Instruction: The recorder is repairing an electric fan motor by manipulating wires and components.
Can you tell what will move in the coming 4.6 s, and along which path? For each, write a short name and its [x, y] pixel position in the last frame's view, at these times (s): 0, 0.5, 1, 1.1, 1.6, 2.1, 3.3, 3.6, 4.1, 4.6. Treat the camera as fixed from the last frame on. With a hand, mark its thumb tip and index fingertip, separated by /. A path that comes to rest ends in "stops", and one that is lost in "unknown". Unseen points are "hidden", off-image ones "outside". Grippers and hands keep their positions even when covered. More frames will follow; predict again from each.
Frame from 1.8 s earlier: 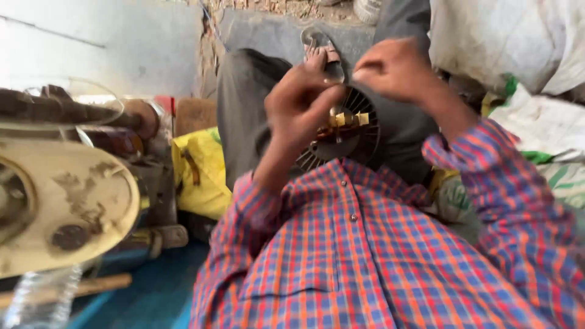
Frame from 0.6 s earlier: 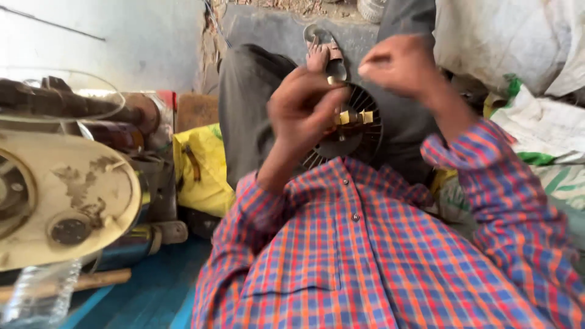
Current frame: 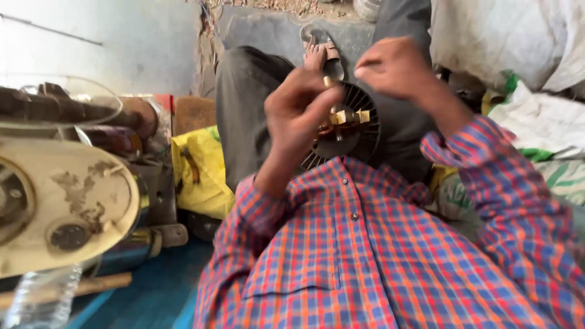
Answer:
fan motor stator with shaft and round black base: [342, 124] [338, 117] [342, 111] [336, 119] [331, 119] [353, 118] [340, 119] [336, 122] [340, 117] [349, 113]
left hand: [356, 101]/[345, 100] [334, 134]/[331, 132] [335, 109]/[339, 100] [337, 140]/[342, 136] [335, 94]/[327, 87] [357, 113]/[358, 102] [341, 138]/[339, 133] [359, 87]/[345, 79] [340, 139]/[341, 136] [338, 110]/[337, 104]
right hand: [362, 67]/[364, 61] [348, 89]/[350, 83] [354, 143]/[357, 140] [349, 95]/[350, 90] [363, 157]/[362, 152] [368, 63]/[374, 58] [345, 72]/[351, 67] [379, 50]/[391, 49] [344, 88]/[346, 81] [349, 159]/[359, 154]

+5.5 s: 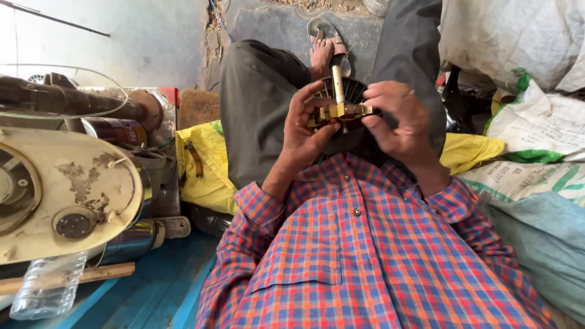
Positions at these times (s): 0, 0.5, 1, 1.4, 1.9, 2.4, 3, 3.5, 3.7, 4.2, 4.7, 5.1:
fan motor stator with shaft and round black base: [341, 113] [356, 115] [347, 116] [344, 110] [348, 109] [342, 109] [331, 97] [331, 97] [346, 103] [344, 105] [335, 113] [338, 117]
left hand: [336, 126]/[319, 84] [359, 107]/[360, 96] [348, 102]/[346, 84] [340, 117]/[337, 105] [344, 112]/[344, 105] [330, 106]/[330, 92] [347, 85]/[342, 79] [342, 83]/[339, 67] [352, 131]/[358, 116] [352, 84]/[342, 77] [339, 140]/[344, 133] [270, 69]/[272, 68]
right hand: [366, 113]/[372, 99] [367, 109]/[369, 99] [361, 108]/[364, 101] [355, 107]/[360, 99] [360, 109]/[366, 102] [364, 83]/[354, 66] [367, 124]/[366, 124] [372, 63]/[374, 54] [385, 117]/[388, 105] [378, 46]/[384, 45] [355, 102]/[352, 102] [386, 60]/[399, 27]

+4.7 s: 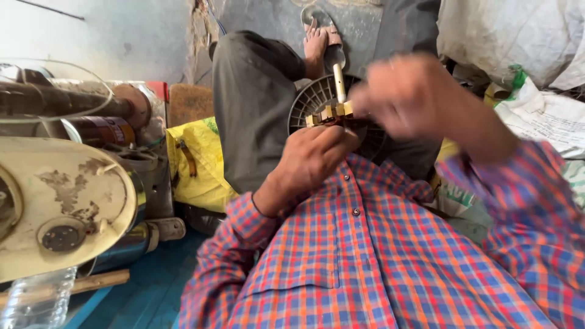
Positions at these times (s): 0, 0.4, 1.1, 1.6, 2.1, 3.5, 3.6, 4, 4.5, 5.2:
fan motor stator with shaft and round black base: [338, 115] [339, 118] [339, 118] [337, 121] [341, 121] [341, 113] [339, 117] [341, 127] [339, 141] [339, 138]
left hand: [344, 146]/[350, 139] [268, 69]/[270, 67] [304, 80]/[304, 75] [306, 83]/[306, 78] [308, 80]/[309, 76] [307, 70]/[310, 62] [303, 67]/[306, 60] [352, 73]/[334, 71] [353, 93]/[338, 75] [354, 95]/[344, 81]
right hand: [362, 107]/[358, 107] [391, 60]/[406, 27] [383, 80]/[376, 71] [377, 76]/[369, 67] [374, 73]/[367, 65] [384, 74]/[374, 70] [386, 75]/[374, 70] [379, 91]/[368, 85] [375, 110]/[373, 95] [378, 107]/[377, 92]

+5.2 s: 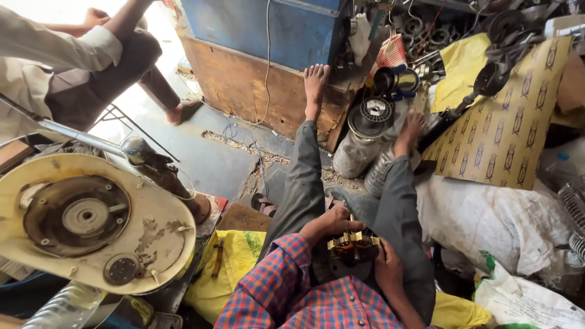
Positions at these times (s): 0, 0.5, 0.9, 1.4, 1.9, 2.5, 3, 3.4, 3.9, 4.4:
left hand: [363, 228]/[356, 221] [360, 229]/[353, 223] [363, 222]/[353, 214] [359, 222]/[354, 222] [309, 178]/[332, 182] [303, 189]/[321, 188] [309, 194]/[318, 191] stops

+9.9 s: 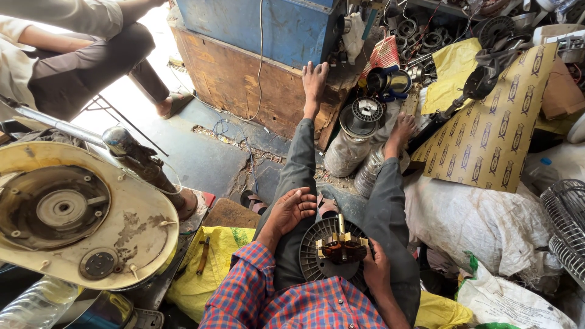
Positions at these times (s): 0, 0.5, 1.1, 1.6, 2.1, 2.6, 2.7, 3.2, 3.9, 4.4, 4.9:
left hand: [297, 191]/[308, 188] [296, 191]/[307, 189] [297, 191]/[307, 189] [297, 191]/[307, 189] [291, 188]/[306, 187] [257, 185]/[292, 177] [263, 183]/[294, 178] [289, 187]/[302, 185] stops

